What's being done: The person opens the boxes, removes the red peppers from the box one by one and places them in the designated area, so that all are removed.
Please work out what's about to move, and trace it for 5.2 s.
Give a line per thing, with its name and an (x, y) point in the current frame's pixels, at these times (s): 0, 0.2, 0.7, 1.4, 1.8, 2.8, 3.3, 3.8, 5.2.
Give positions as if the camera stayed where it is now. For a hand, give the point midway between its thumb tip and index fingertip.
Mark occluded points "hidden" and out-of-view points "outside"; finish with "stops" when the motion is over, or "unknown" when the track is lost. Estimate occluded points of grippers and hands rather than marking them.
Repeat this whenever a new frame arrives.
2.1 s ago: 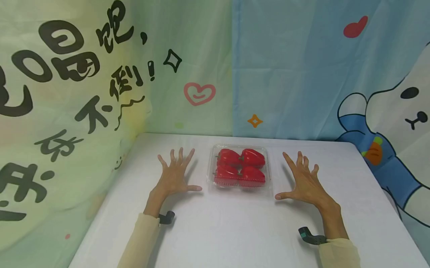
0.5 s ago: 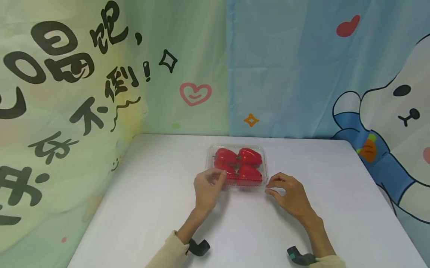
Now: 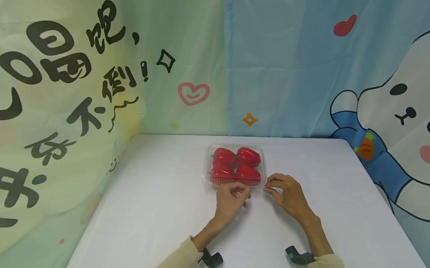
left hand: (257, 188) (262, 191) (270, 192) (271, 187) stops
right hand: (271, 187) (272, 187) (272, 187) (273, 186) (273, 186) (275, 184) (276, 184) (276, 184) (274, 168)

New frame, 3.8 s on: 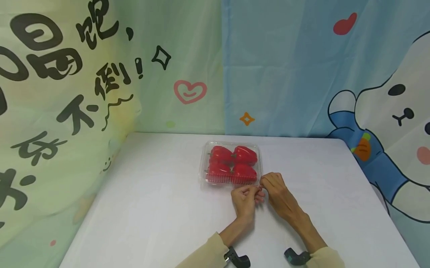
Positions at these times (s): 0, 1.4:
right hand: (273, 184) (271, 168)

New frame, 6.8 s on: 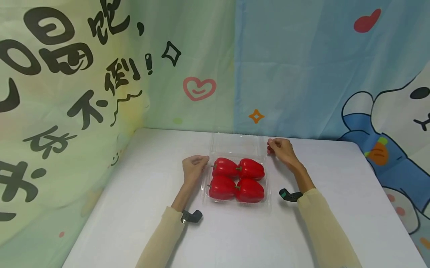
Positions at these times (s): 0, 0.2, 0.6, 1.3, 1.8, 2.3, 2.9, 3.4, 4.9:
right hand: (274, 142) (275, 141) (273, 143) (264, 173) (262, 180) (259, 185) stops

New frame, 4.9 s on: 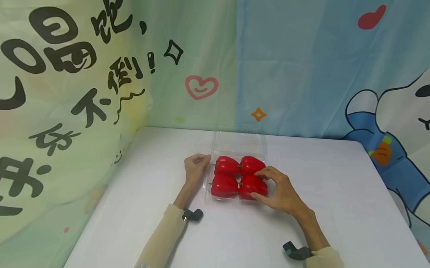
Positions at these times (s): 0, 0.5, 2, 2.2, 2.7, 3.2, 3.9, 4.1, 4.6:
red bell pepper: (253, 188) (253, 187) (255, 185) (256, 184) (259, 182) (259, 183) (262, 184) (263, 182) (267, 180)
right hand: (259, 184) (260, 183) (262, 181) (262, 181) (264, 179) (266, 179) (269, 179) (270, 178) (273, 176)

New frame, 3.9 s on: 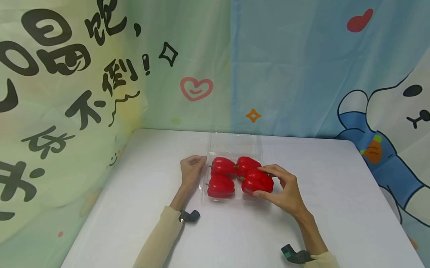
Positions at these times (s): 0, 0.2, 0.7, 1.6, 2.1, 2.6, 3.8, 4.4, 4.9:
red bell pepper: (257, 183) (258, 182) (262, 179) (267, 175) (269, 173) (273, 171) (278, 165) (281, 163) (283, 163)
right hand: (264, 178) (265, 177) (268, 175) (272, 171) (277, 169) (280, 167) (287, 160) (290, 157) (292, 157)

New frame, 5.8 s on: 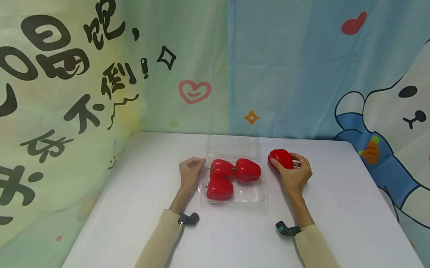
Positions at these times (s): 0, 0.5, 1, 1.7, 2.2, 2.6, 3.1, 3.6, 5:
red bell pepper: (281, 161) (280, 158) (281, 153) stops
right hand: (290, 155) (290, 152) (291, 147) (290, 148) (290, 150) (290, 152) (290, 151) (294, 150) (260, 161)

